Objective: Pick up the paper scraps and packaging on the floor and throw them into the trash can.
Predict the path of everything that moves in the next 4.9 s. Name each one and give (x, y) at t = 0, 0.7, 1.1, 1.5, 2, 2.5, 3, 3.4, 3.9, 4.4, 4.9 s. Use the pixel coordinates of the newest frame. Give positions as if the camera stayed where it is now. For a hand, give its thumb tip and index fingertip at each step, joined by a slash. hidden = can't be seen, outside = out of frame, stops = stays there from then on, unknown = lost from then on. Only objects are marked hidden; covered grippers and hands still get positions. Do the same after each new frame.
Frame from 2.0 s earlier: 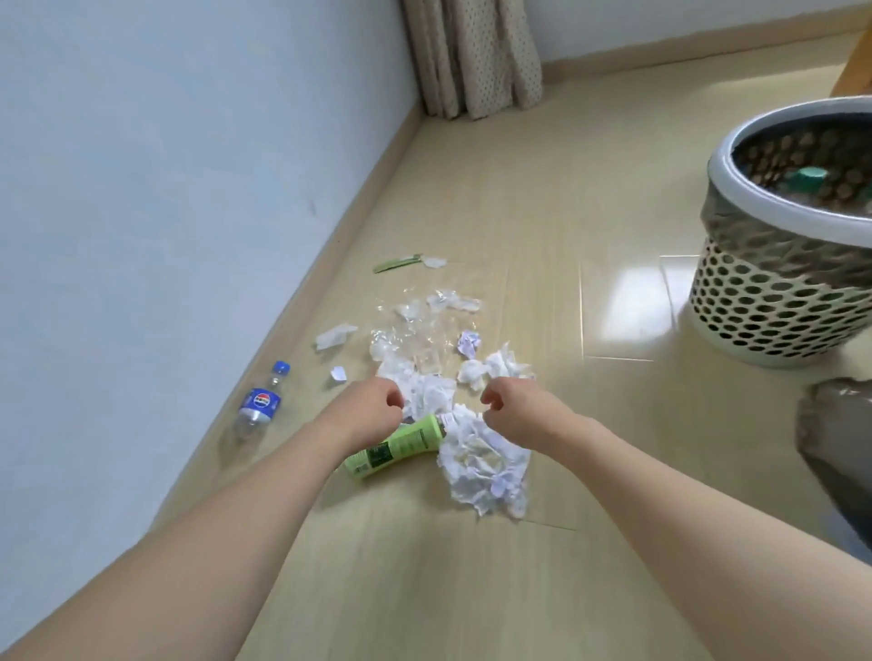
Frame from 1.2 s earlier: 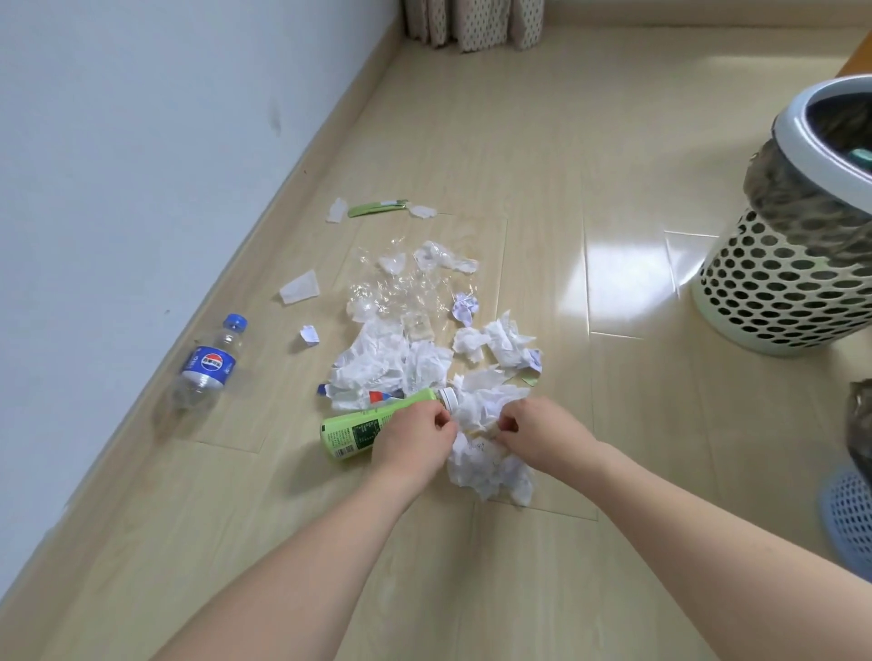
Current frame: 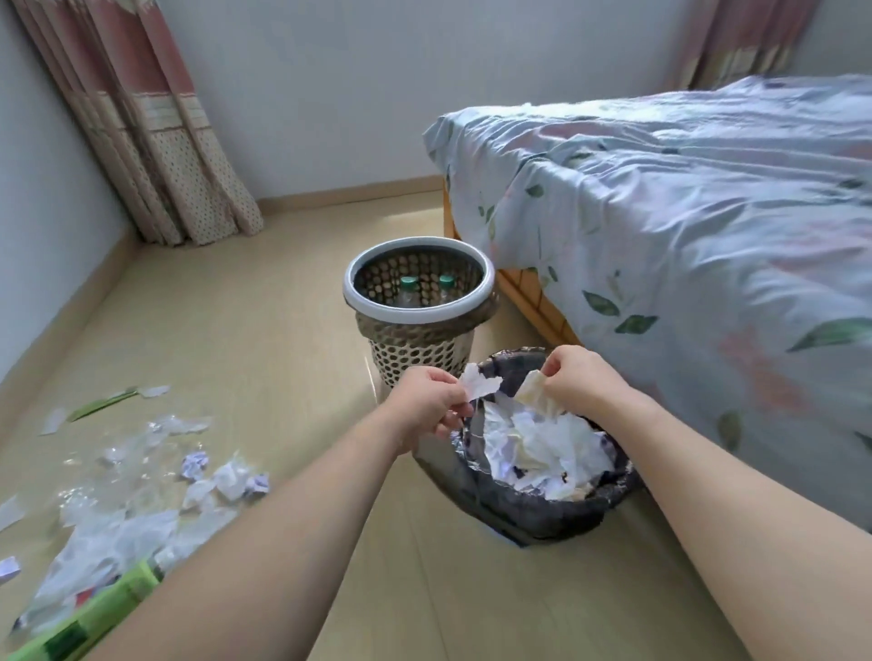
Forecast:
white tissue strip: hidden hidden hidden hidden hidden hidden (255, 547) (255, 452) (527, 414) hidden hidden
tiny white paper scrap: hidden hidden hidden hidden (224, 539) (239, 522) (290, 530) (341, 453) (563, 391) hidden hidden
left hand: (460, 403)/(463, 400) (170, 495)/(186, 492) (141, 594)/(141, 599) (163, 595)/(164, 603) (96, 612)/(96, 611) (149, 572)/(162, 549) (242, 541)/(235, 565) (245, 437)/(245, 447) (513, 408)/(528, 412) (280, 411)/(308, 412) (163, 626)/(139, 650)
right hand: (544, 374)/(542, 380) (274, 449)/(266, 446) (243, 574)/(249, 565) (249, 577)/(254, 574) (223, 537)/(240, 531) (236, 516)/(253, 511) (288, 525)/(304, 522) (336, 441)/(337, 442) (576, 386)/(562, 391) (362, 377)/(354, 383) (211, 594)/(233, 597)

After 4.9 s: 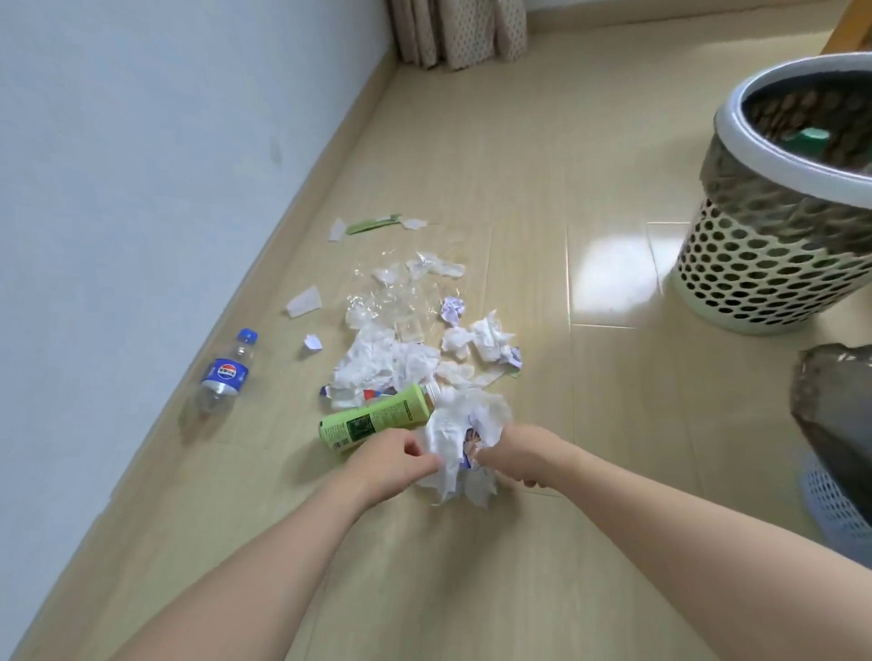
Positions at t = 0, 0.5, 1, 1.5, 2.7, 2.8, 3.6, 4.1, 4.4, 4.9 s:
small blue wrapper: (457, 433) (457, 433) (457, 433) (457, 433) (457, 433) (457, 433) (467, 442) (472, 443) (512, 433) (544, 411)
brown printed snack wrapper: (471, 446) (485, 417) (509, 407) (588, 377) outside stops
thin white tissue piece: hidden (442, 428) (430, 402) (484, 408) hidden hidden hidden hidden hidden hidden
left hand: (440, 461)/(420, 471) (423, 437)/(411, 454) (407, 410)/(401, 426) (477, 370)/(481, 379) outside outside (422, 450)/(431, 447) (443, 433)/(447, 417) (455, 429)/(451, 432) (465, 430)/(474, 431)
right hand: (481, 452)/(505, 467) (528, 421)/(528, 441) (547, 389)/(561, 394) (634, 357)/(643, 384) outside outside (484, 433)/(486, 418) (488, 423)/(492, 434) (529, 415)/(530, 427) (573, 400)/(566, 412)

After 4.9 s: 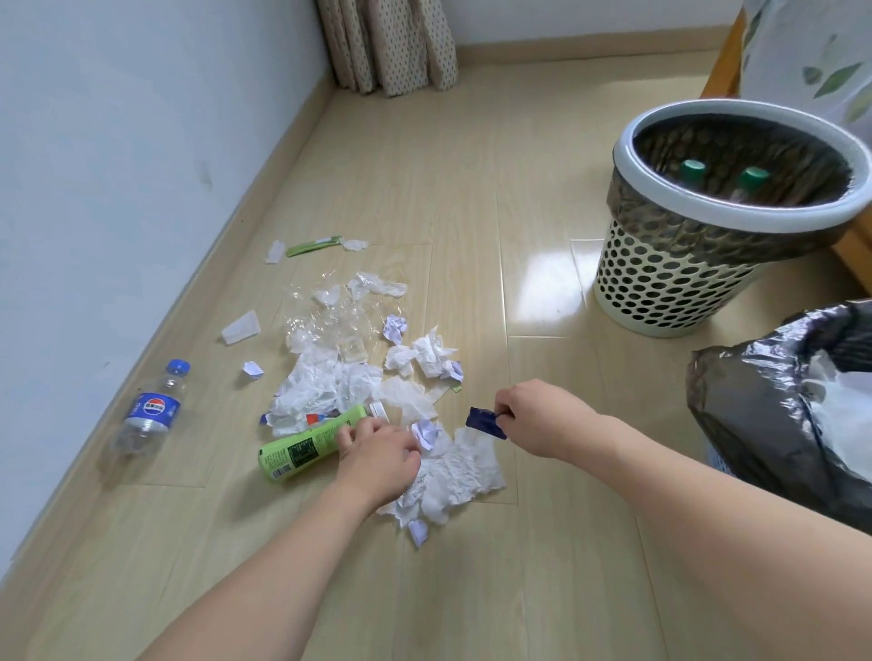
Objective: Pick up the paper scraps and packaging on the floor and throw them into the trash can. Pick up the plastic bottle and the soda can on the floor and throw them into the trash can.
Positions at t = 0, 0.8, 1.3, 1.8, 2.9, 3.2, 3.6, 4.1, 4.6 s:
clear Pepsi bottle with blue cap: (153, 410) (153, 410) (153, 410) (153, 410) (151, 408) (182, 395) (337, 272) (711, 39) (722, 180)
green bottle with white cap: (316, 442) (316, 442) (316, 442) (316, 442) (317, 493) (316, 449) (455, 331) (856, 18) (805, 161)
small blue wrapper: (485, 421) (718, 343) outside stops
twisted white tissue piece: (406, 439) (771, 357) hidden hidden hidden hidden hidden hidden hidden
left hand: (410, 446)/(420, 447) (738, 326)/(736, 341) (845, 355)/(866, 377) (288, 392)/(305, 403) (167, 427)/(138, 387) (203, 393)/(173, 387) (341, 226)/(316, 262) outside (753, 140)/(713, 139)
right hand: (509, 409)/(504, 421) (805, 354)/(840, 368) outside (437, 351)/(420, 339) (320, 501)/(321, 476) (314, 470)/(326, 447) (480, 344)/(479, 313) outside (799, 138)/(806, 100)

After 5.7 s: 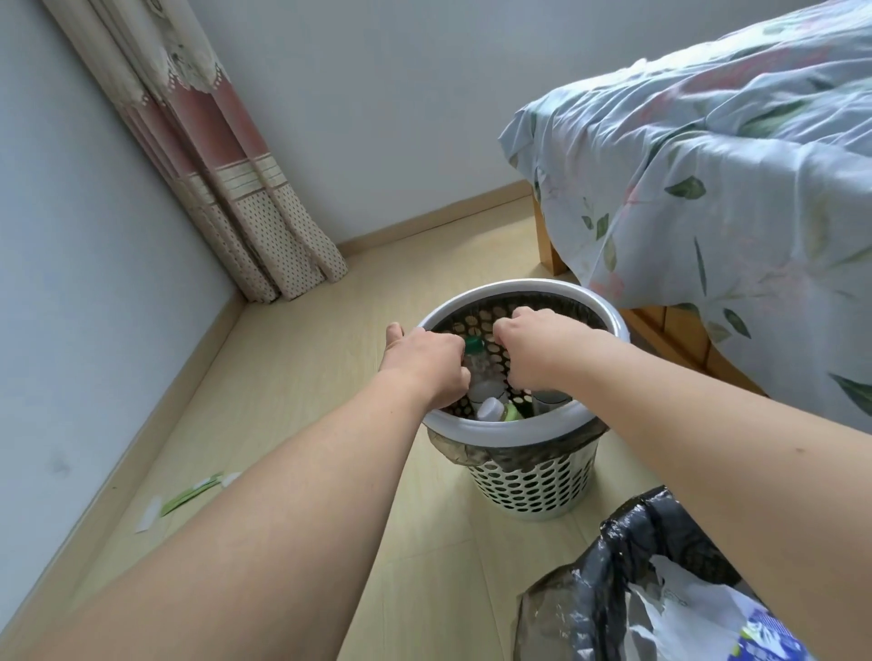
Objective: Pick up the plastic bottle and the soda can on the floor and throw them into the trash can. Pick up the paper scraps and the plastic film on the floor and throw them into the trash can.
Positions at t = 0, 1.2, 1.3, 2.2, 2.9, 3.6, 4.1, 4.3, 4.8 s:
left hand: (463, 357)/(458, 366) outside outside outside outside (689, 656)/(735, 658) (411, 493)/(438, 498) (190, 503)/(221, 512) (51, 571)/(74, 555)
right hand: (507, 369)/(495, 335) outside/(139, 650) outside outside outside outside (554, 475)/(546, 433) (293, 476)/(299, 436) (113, 502)/(123, 485)

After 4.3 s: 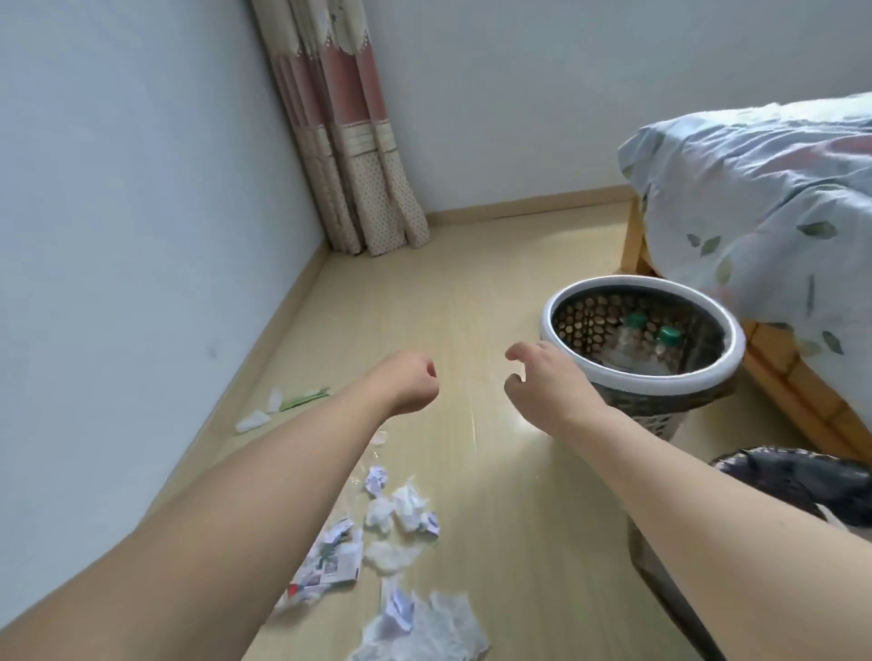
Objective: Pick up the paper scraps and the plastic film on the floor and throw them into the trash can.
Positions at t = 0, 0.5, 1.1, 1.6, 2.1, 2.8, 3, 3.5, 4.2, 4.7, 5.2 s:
small oval white paper scrap: (338, 396) (338, 396) (335, 398) (343, 397) (351, 382) (588, 376) (765, 453) hidden hidden hidden hidden
white rectangular paper scrap: (252, 421) (252, 421) (260, 429) (261, 430) (256, 427) (479, 334) (638, 380) hidden hidden hidden hidden
left hand: (417, 381)/(429, 393) (226, 426)/(237, 420) (248, 439)/(245, 434) (246, 435)/(246, 432) (240, 427)/(240, 430) (457, 333)/(461, 343) (621, 376)/(626, 387) (745, 481)/(750, 491) (300, 407)/(303, 417) (257, 443)/(253, 431) (261, 406)/(259, 387)
right hand: (515, 371)/(506, 350) (299, 382)/(299, 372) (322, 397)/(326, 393) (333, 384)/(336, 390) (338, 370)/(340, 377) (582, 369)/(584, 378) (799, 454)/(798, 466) outside (371, 406)/(372, 402) (306, 405)/(302, 398) (302, 402)/(304, 385)

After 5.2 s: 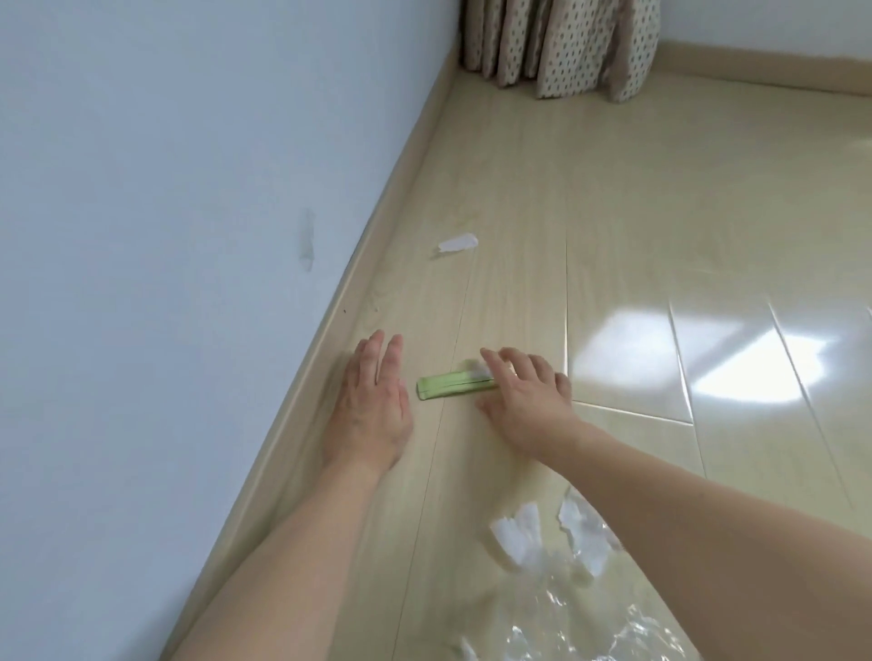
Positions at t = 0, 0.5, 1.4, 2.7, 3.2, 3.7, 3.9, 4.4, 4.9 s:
long green wrapper: (456, 383) (512, 340) (517, 335) outside outside hidden hidden hidden hidden
narrow white paper scrap: (458, 244) (458, 244) hidden (407, 486) outside hidden hidden hidden hidden
left hand: (397, 378)/(392, 335) (437, 288)/(438, 252) (436, 311)/(453, 299) (400, 498)/(413, 472) outside unknown
right hand: (482, 394)/(482, 352) (533, 360)/(538, 358) (535, 357)/(540, 352) outside outside unknown

